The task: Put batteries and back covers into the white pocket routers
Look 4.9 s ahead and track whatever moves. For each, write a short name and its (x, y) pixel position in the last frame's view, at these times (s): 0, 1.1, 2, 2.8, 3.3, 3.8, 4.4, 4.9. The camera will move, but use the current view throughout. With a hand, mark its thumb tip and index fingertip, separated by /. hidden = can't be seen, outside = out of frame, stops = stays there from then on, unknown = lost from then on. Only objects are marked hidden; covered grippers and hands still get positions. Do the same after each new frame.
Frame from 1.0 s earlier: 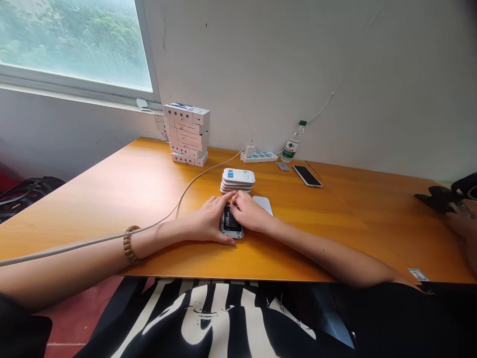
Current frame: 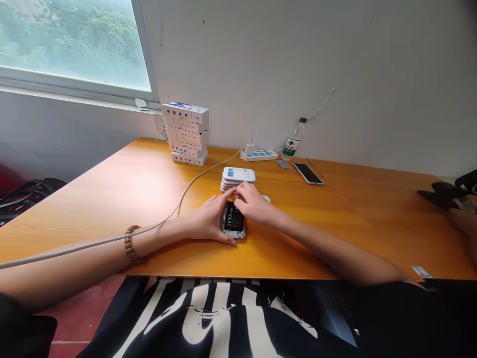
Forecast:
white pocket router: (234, 222) (221, 213) (217, 209) stops
black battery: (234, 217) (240, 211) stops
white pocket router: (239, 174) (239, 174) (239, 174) (239, 174) (232, 176) (227, 195) (227, 197) (228, 201)
left hand: (235, 247)/(238, 187) (221, 237)/(233, 199) (217, 227)/(230, 192) (221, 223)/(229, 192) (226, 198)/(219, 179) (235, 219)/(225, 173) (233, 222)/(228, 177) (235, 224)/(228, 179)
right hand: (236, 200)/(238, 203) (241, 207)/(239, 201) (266, 223)/(256, 202) (244, 185)/(240, 163) (235, 182)/(233, 169) (226, 197)/(228, 196) (234, 219)/(216, 194) (235, 224)/(221, 187)

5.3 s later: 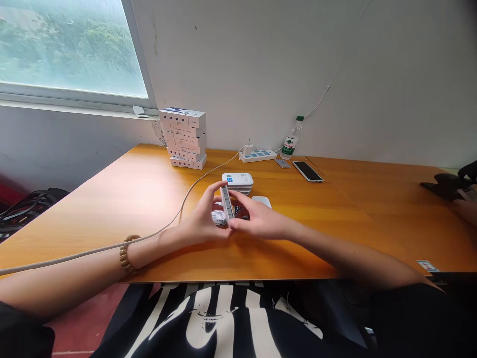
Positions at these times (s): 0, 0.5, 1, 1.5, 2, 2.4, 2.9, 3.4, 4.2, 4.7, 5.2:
white pocket router: (227, 206) (232, 216) (235, 223) (240, 247) (242, 255) (242, 255) (243, 256) (245, 254) (246, 251) stops
black battery: hidden hidden (238, 223) (241, 244) (242, 252) (243, 252) (244, 253) (245, 251) (246, 248) (247, 246) (252, 200)
white back cover: (235, 209) (238, 216) (262, 203) (263, 208) (259, 207) (262, 207) (263, 208) (262, 208) (261, 202) stops
left hand: (234, 232)/(230, 184) (233, 239)/(239, 190) (234, 254)/(241, 199) (230, 275)/(252, 228) (229, 285)/(257, 238) (230, 287)/(258, 240) (231, 287)/(258, 240) (236, 287)/(255, 227) (241, 281)/(251, 222) (239, 281)/(253, 222) (239, 278)/(251, 215)
right hand: (228, 223)/(219, 190) (232, 218)/(223, 192) (270, 210)/(248, 189) (274, 205)/(256, 195) (261, 222)/(250, 196) (265, 222)/(253, 200) (271, 224)/(253, 201) (263, 222)/(261, 211) (248, 239)/(249, 238) (246, 247)/(250, 229) (247, 194)/(248, 189)

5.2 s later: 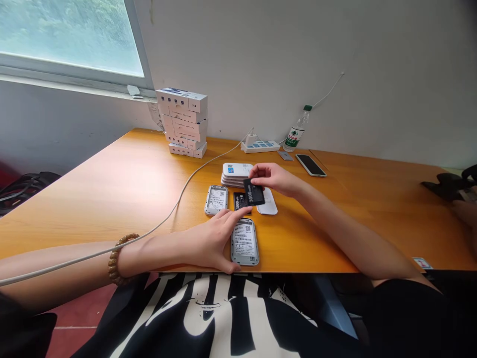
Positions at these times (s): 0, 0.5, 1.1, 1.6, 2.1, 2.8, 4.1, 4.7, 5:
white pocket router: (244, 242) (245, 242) (232, 206) (220, 195) (219, 198) (217, 199) (218, 194) stops
black battery: (254, 192) (244, 198) (249, 201) (242, 202) stops
white pocket router: (238, 170) (238, 170) (238, 170) (238, 170) (238, 170) (238, 170) (228, 178) (229, 201) (234, 209)
left hand: (237, 270)/(252, 207) (237, 270)/(253, 223) (221, 230)/(234, 194) (214, 215)/(222, 184) (212, 217)/(223, 186) (211, 218)/(226, 183) (226, 188)/(217, 165) (234, 196)/(230, 178) (238, 205)/(234, 185)
right hand: (249, 185)/(251, 181) (245, 188)/(242, 187) (243, 215)/(231, 198) (243, 215)/(230, 193) (244, 214)/(228, 193) (244, 215)/(229, 192) (236, 191)/(233, 169) (238, 225)/(221, 181) (244, 234)/(225, 184)

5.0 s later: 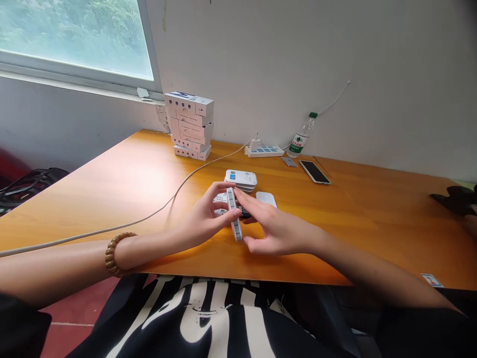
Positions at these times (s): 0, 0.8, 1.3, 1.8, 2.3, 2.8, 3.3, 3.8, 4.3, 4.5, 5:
white pocket router: (235, 214) (236, 222) (238, 235) (239, 236) (238, 236) (238, 237) (236, 233) (239, 248) (242, 254) (241, 253) (238, 248)
white back cover: hidden hidden (242, 235) (244, 236) (244, 236) (244, 238) (250, 230) (274, 198) (268, 204) stops
left hand: (240, 211)/(236, 189) (243, 219)/(236, 202) (249, 238)/(243, 208) (250, 238)/(238, 218) (250, 239)/(237, 218) (249, 243)/(237, 221) (246, 238)/(240, 214) (239, 238)/(244, 229) (248, 261)/(255, 242) (239, 291)/(258, 251) (234, 233)/(244, 205)
right hand: (245, 240)/(227, 188) (244, 247)/(233, 196) (239, 229)/(238, 203) (241, 231)/(236, 204) (241, 231)/(236, 204) (243, 225)/(230, 203) (249, 217)/(236, 197) (267, 185)/(262, 182) (261, 193)/(256, 187) (262, 214)/(256, 188) (265, 224)/(254, 187)

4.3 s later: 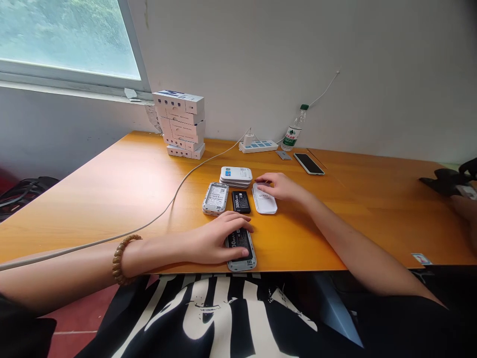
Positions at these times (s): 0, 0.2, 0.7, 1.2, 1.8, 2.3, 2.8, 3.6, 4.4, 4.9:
white pocket router: (241, 248) (241, 247) (237, 242) (237, 242) (237, 242) (239, 237) (237, 236) (240, 242) stops
black battery: (240, 244) (241, 246) (238, 239) (238, 239) (238, 239) (239, 235) (238, 234) (240, 240) (242, 237) (243, 233)
left hand: (247, 255)/(253, 236) (240, 283)/(257, 244) (232, 228)/(241, 200) (216, 223)/(226, 181) (221, 216)/(224, 181) (225, 223)/(230, 181) (238, 269)/(245, 225) (242, 275)/(241, 234) (242, 268)/(242, 229) (242, 265)/(244, 217)
right hand: (258, 188)/(253, 182) (259, 208)/(252, 183) (263, 218)/(250, 183) (263, 218)/(252, 181) (238, 270)/(227, 228) (238, 262)/(231, 224) (237, 258)/(235, 225) (234, 223)/(240, 225) (236, 222)/(242, 220) (246, 230)/(241, 219)

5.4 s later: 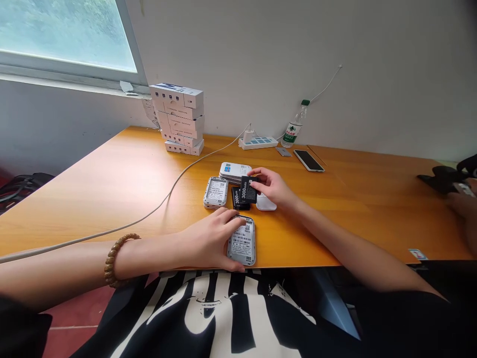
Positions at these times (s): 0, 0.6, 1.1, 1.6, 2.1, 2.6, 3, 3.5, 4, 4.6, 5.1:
white pocket router: (241, 242) (244, 250) (244, 251) (219, 177) (217, 187) stops
black battery: (249, 190) (241, 195) stops
left hand: (240, 272)/(248, 227) (237, 286)/(252, 243) (234, 284)/(251, 242) (221, 197)/(217, 167) (216, 203)/(217, 174) (214, 207)/(217, 177) (214, 207)/(218, 178) (214, 208)/(219, 178) (215, 207)/(220, 178) stops
right hand: (249, 184)/(248, 177) (240, 207)/(235, 183) (241, 211)/(235, 184) (241, 212)/(235, 185) (241, 211)/(235, 185) (240, 212)/(234, 184) (240, 210)/(234, 185) (240, 211)/(235, 185) (240, 210)/(235, 185) (251, 178)/(247, 163) (246, 173)/(241, 160)

